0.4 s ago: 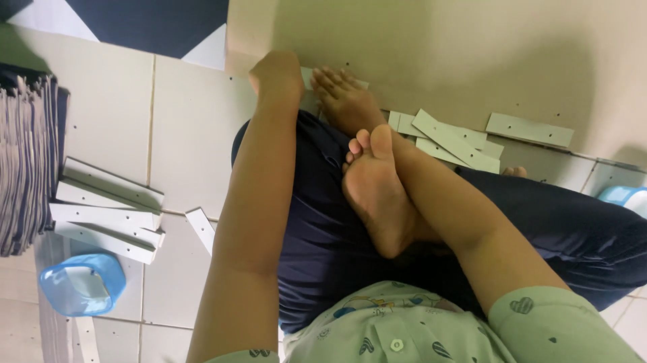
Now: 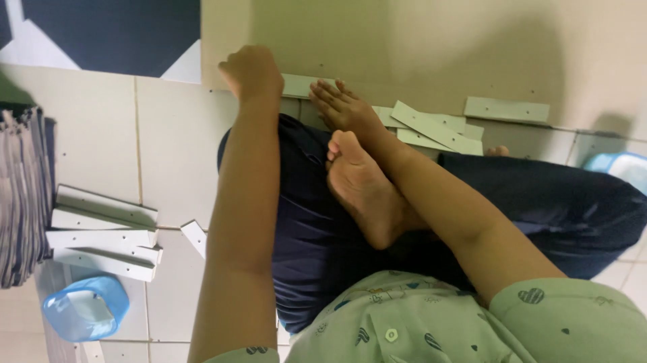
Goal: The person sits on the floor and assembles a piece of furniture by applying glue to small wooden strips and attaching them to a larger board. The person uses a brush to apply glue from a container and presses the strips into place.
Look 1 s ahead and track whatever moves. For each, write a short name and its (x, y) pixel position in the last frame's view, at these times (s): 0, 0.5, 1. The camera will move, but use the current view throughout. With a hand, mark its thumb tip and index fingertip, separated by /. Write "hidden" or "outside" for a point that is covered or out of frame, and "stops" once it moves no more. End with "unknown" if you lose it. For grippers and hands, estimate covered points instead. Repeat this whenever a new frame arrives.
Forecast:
small white wooden strip: (298, 87) (298, 83) (303, 73)
left hand: (265, 80)/(263, 74) (283, 103)/(286, 56) (267, 89)/(281, 55)
right hand: (318, 110)/(309, 93) (322, 87)/(310, 70) (319, 77)/(307, 62)

